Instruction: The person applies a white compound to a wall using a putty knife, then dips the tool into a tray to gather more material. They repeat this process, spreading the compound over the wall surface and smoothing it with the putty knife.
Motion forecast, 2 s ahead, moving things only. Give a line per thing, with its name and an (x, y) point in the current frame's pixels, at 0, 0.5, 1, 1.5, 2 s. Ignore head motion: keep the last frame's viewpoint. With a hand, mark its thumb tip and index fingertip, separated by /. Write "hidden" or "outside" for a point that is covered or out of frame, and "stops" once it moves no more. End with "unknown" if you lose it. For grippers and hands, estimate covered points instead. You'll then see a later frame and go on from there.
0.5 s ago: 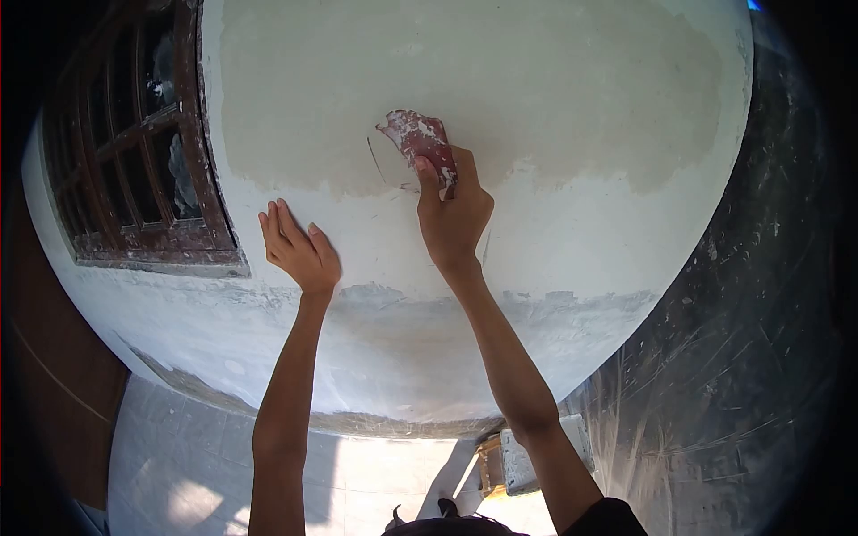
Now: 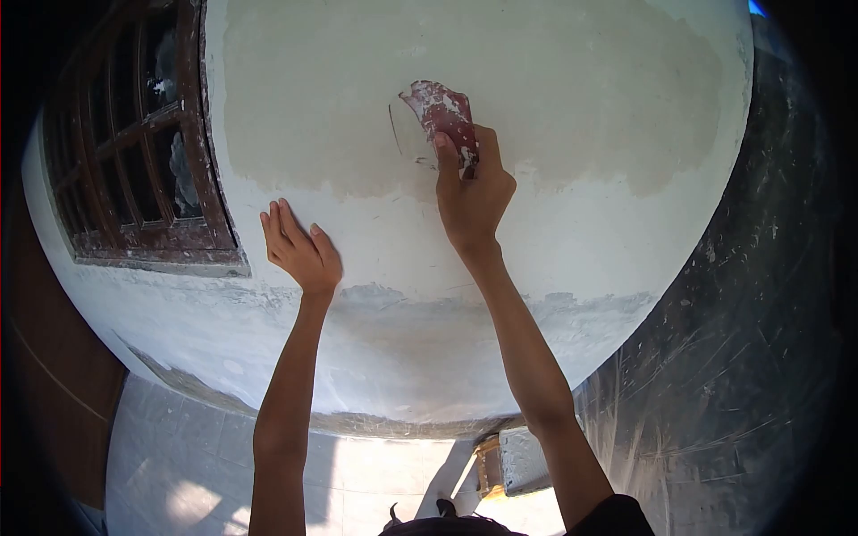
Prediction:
red putty knife with white compound: (436, 126) (418, 169) (519, 157) (530, 121) (567, 112)
right hand: (457, 137)/(472, 137) (442, 179)/(456, 177) (528, 174)/(532, 178) (536, 134)/(543, 139) (561, 116)/(569, 123)

